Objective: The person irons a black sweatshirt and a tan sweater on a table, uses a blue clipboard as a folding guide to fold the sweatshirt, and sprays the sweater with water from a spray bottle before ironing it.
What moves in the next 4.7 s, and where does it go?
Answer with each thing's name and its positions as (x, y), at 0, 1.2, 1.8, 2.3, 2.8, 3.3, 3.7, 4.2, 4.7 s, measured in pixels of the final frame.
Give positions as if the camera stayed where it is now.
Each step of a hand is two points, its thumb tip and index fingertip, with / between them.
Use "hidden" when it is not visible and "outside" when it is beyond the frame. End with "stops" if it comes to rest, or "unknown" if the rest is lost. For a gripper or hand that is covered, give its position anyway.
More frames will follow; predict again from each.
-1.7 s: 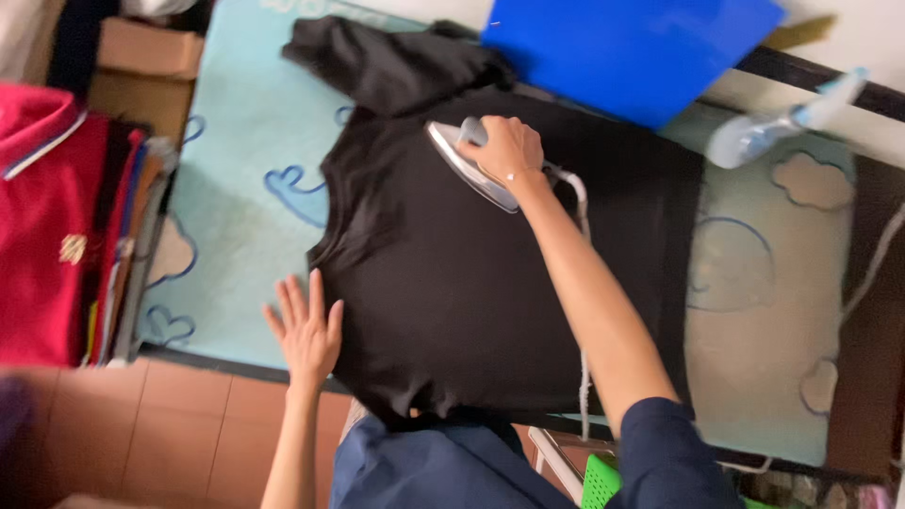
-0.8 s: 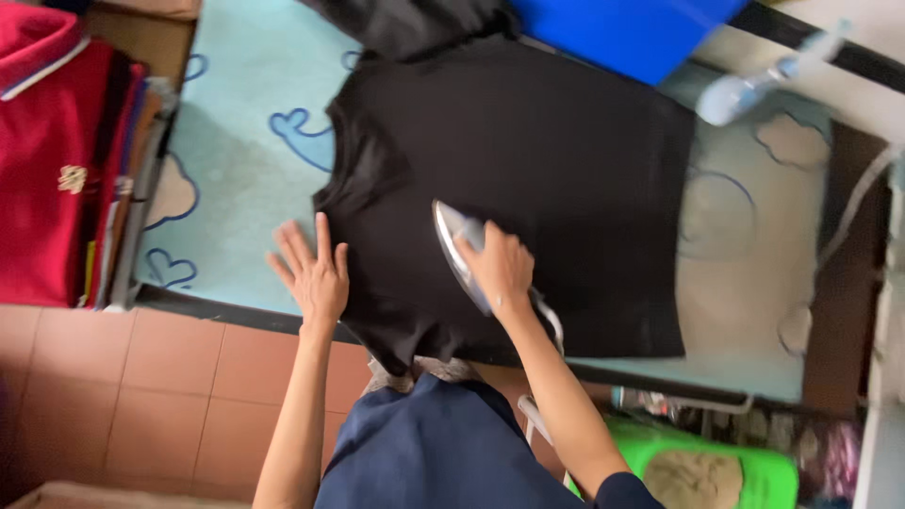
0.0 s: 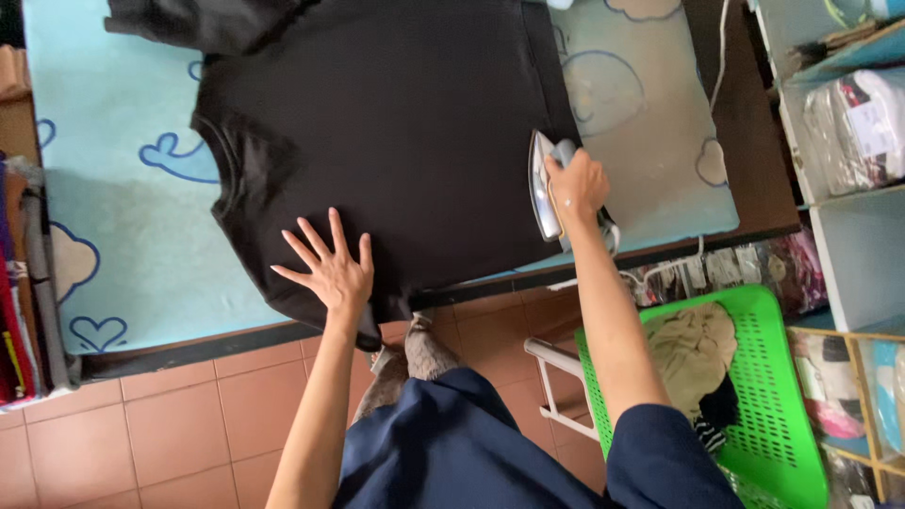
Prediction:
grey clothes iron: (550, 187) (644, 82) (641, 89) stops
black sweatshirt: (382, 148) (382, 148) (409, 152) (408, 151) (411, 160) (420, 145) (423, 155) stops
blue clipboard: outside outside outside outside outside outside outside outside (410, 76)
left hand: (365, 238)/(332, 212) (494, 221)/(477, 186) (293, 260)/(239, 274) (263, 282)/(273, 305) (277, 283)/(243, 285) (364, 118)/(334, 91) (357, 55)/(331, 27) outside (319, 43)/(298, 12)
right hand: (551, 158)/(572, 170) (647, 95)/(634, 105) (576, 184)/(594, 184) (584, 180)/(598, 199) (585, 198)/(599, 182) (465, 73)/(475, 42) (473, 20)/outside outside (497, 63)/(502, 57)

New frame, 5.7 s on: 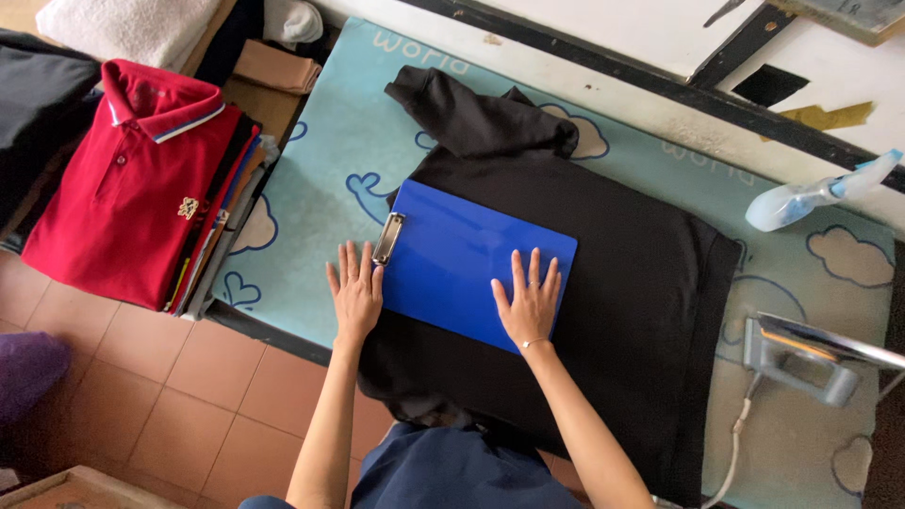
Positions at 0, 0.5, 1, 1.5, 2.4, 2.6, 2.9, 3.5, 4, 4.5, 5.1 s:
black sweatshirt: (566, 311) (566, 311) (566, 311) (566, 311) (584, 345) (578, 324) (576, 285) (562, 274) (563, 276) (551, 295) (551, 295)
left hand: (383, 267)/(366, 244) (380, 295)/(371, 267) (384, 301)/(373, 270) (378, 359)/(354, 345) (395, 405)/(386, 423) (405, 360)/(398, 376) (432, 251)/(425, 261) (431, 324)/(414, 333) (444, 223)/(434, 223) (483, 336)/(524, 311) (470, 359)/(515, 341)
right hand: (495, 282)/(516, 254) (495, 284)/(517, 255) (497, 294)/(523, 260) (513, 377)/(521, 346) (549, 463)/(545, 432) (627, 465)/(623, 430) (672, 375)/(674, 357) (639, 345)/(647, 332) (637, 319)/(644, 314) (639, 396)/(640, 348) (652, 426)/(641, 382)

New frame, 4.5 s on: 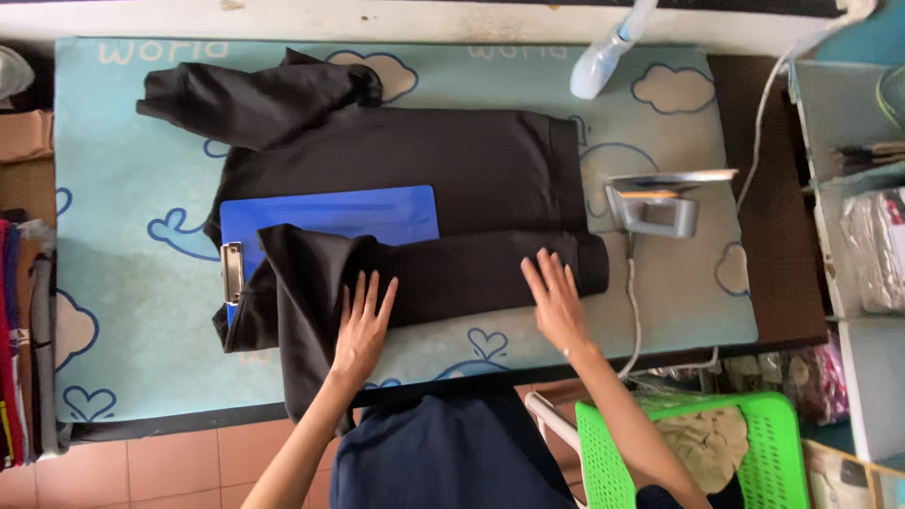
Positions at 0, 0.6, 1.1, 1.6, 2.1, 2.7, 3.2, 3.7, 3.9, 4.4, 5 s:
black sweatshirt: (431, 226) (431, 226) (431, 226) (419, 264) (412, 241) (415, 255) stops
left hand: (373, 322)/(396, 282) (370, 350)/(402, 314) (269, 392)/(265, 377) (295, 339)/(278, 308) (339, 307)/(276, 287) (291, 312)/(267, 318) (261, 346)/(284, 340) (392, 328)/(390, 293) (394, 329)/(392, 292) (244, 164)/(217, 158) (259, 176)/(250, 182)
right hand: (539, 305)/(518, 264) (560, 325)/(534, 292) (419, 360)/(420, 344) (376, 370)/(380, 362) (502, 198)/(505, 186) (573, 228)/(580, 212) (598, 325)/(576, 318) (495, 305)/(490, 274) (497, 305)/(493, 271) (528, 176)/(521, 150) (536, 172)/(541, 170)

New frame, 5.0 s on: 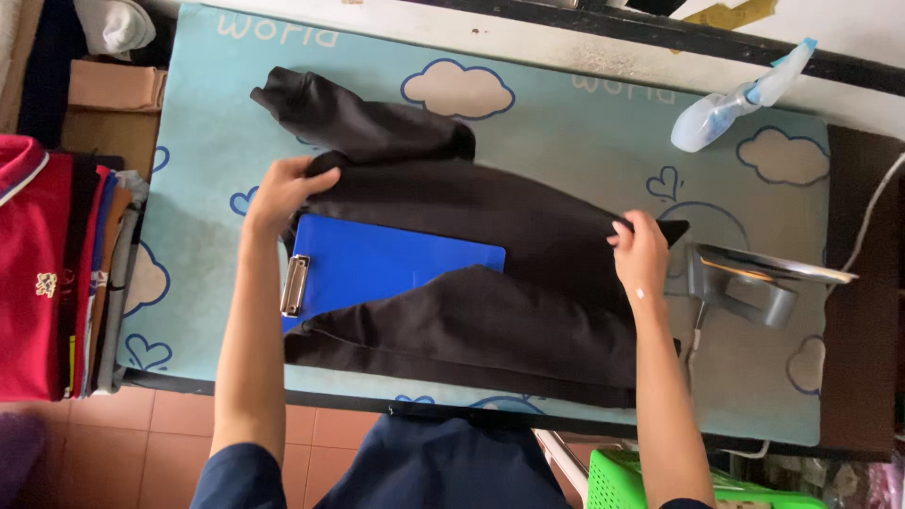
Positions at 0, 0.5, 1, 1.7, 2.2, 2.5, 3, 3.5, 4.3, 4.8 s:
black sweatshirt: (474, 283) (462, 308) (454, 314) (430, 301) (442, 320) (458, 324) (446, 352) (468, 340) (470, 322) (475, 325)
left hand: (343, 176)/(332, 179) (318, 293)/(311, 274) (331, 284)/(322, 279) (332, 302)/(319, 300) (334, 303)/(320, 292) (331, 298)/(319, 287) (376, 251)/(386, 241) (387, 346)/(414, 333) (331, 292)/(333, 273) (344, 268)/(334, 260)
right hand: (617, 224)/(622, 221) (608, 339)/(606, 334) (426, 210)/(432, 195) (323, 114)/(333, 110) (378, 280)/(401, 251) (390, 428)/(396, 402) outside/(420, 497) (591, 392)/(614, 369) (643, 325)/(655, 340) (656, 347)/(711, 375)

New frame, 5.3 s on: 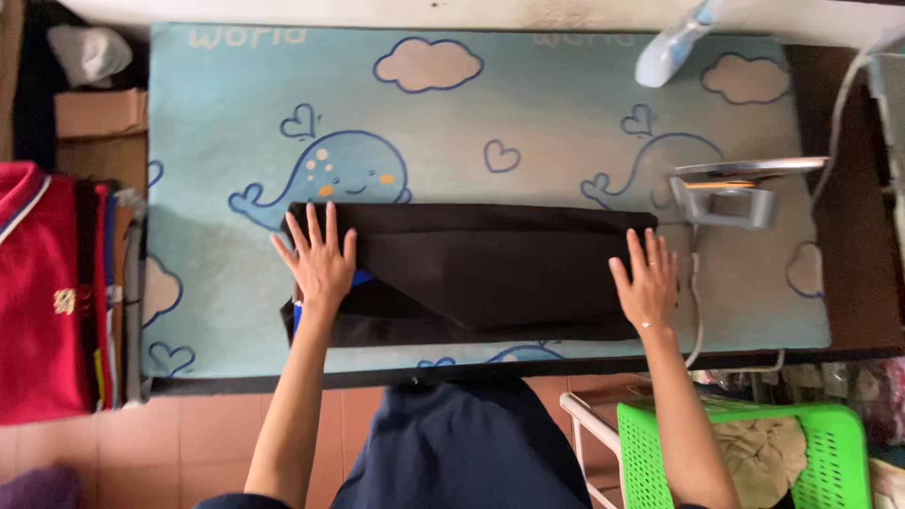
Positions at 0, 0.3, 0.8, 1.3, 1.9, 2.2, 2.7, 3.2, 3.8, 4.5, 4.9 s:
black sweatshirt: (474, 273) (474, 273) (474, 273) (474, 273) (474, 273) (474, 273) (474, 273) (563, 280) (558, 265) (395, 274) (395, 274)
blue clipboard: (356, 280) (356, 280) (356, 280) (316, 266) (155, 283) (272, 239) (417, 258) (395, 265) (394, 266) (304, 267) (278, 264)
left hand: (357, 231)/(334, 202) (315, 255)/(286, 232) (304, 306)/(284, 288) (271, 276)/(271, 292) outside (117, 308)/(126, 326) (319, 279)/(297, 283) (322, 277)/(294, 281) (311, 279)/(284, 285) (291, 288)/(270, 293) (237, 281)/(219, 285)
right hand: (611, 258)/(630, 228) (618, 262)/(625, 237) (481, 285)/(480, 252) (464, 281)/(463, 257) (290, 282)/(296, 253) (394, 263)/(404, 242) (507, 290)/(520, 280) (624, 324)/(629, 330) (593, 277)/(625, 282) (379, 314)/(376, 284) (385, 311)/(394, 254)

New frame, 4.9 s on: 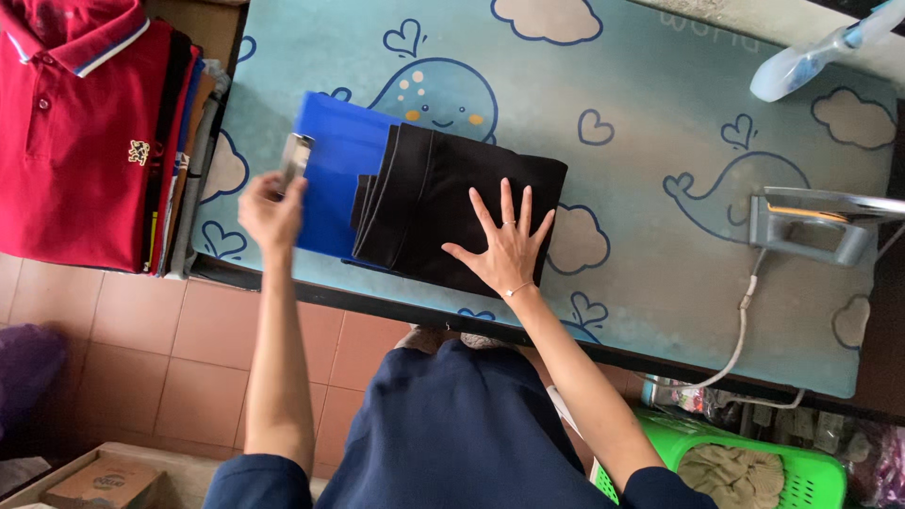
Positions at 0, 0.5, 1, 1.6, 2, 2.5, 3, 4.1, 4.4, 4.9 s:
black sweatshirt: (462, 209) (462, 209) (462, 209) (462, 209) (462, 209) (462, 209) (452, 218) (488, 185) stops
blue clipboard: (339, 177) (275, 44) outside outside outside stops
left hand: (301, 181)/(282, 179) (151, 44)/(121, 35) outside outside (530, 134)/(532, 96) (470, 197)/(446, 157) (456, 250)/(415, 225) (444, 144)/(422, 117) (477, 137)/(431, 111) (488, 190)/(442, 168)
right hand: (445, 248)/(471, 192) (444, 236)/(436, 201) (670, 59)/(707, 41) (713, 21)/(723, 16) (644, 104)/(657, 87) (489, 213)/(509, 173) (506, 202)/(528, 194) (494, 188)/(509, 150) (486, 129)/(509, 93) (492, 174)/(523, 131)

